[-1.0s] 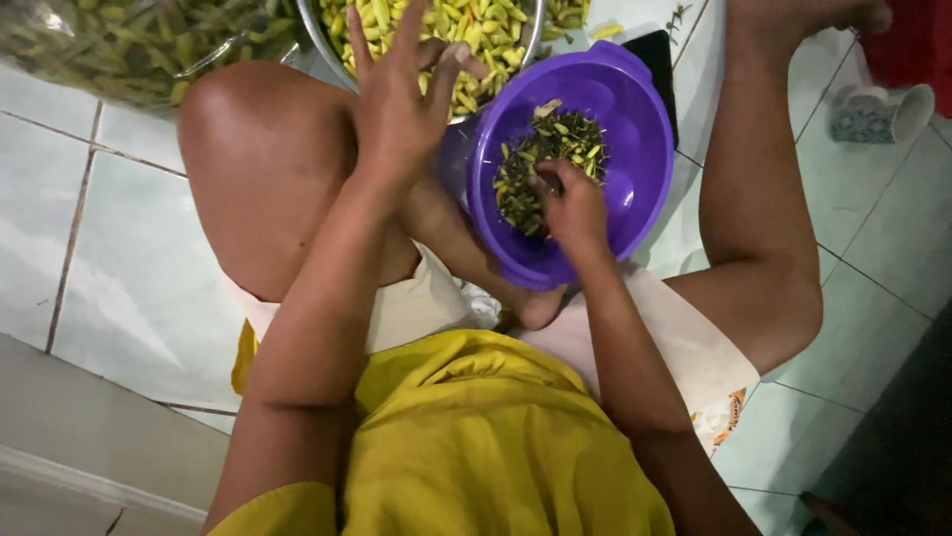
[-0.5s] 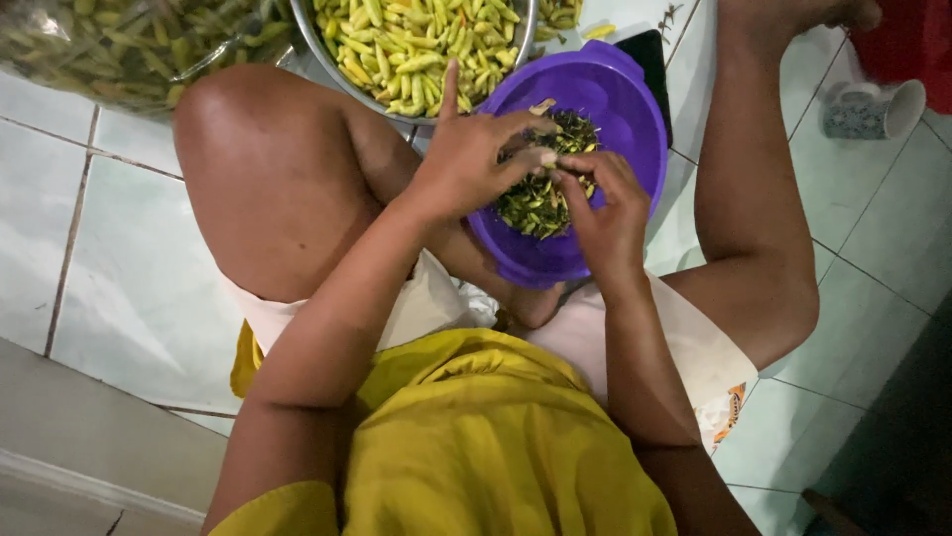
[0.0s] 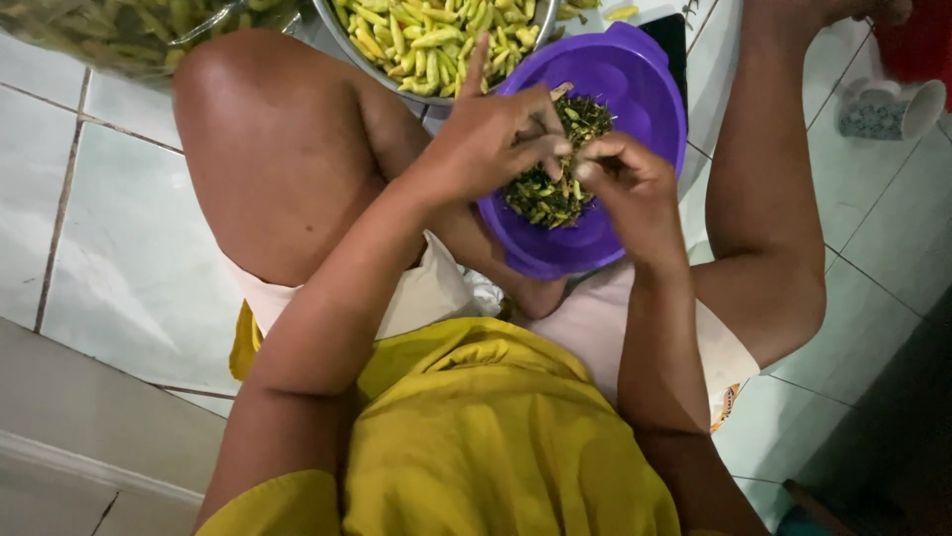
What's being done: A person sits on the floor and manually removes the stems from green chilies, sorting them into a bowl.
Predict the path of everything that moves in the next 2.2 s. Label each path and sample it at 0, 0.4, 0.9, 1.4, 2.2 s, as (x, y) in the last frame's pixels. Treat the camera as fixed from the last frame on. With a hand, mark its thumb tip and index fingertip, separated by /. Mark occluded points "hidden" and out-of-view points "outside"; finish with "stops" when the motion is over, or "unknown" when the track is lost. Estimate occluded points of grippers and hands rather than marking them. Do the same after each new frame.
small green chili: hidden hidden (571, 157) (574, 166) (538, 85)
left hand: (562, 139)/(554, 138) (539, 93)/(527, 91) (453, 50)/outside (568, 155)/(559, 153) (528, 83)/(528, 83)
right hand: (581, 175)/(581, 158) (552, 167)/(555, 154) (570, 175)/(573, 151) (577, 172)/(585, 168) (586, 186)/(586, 153)

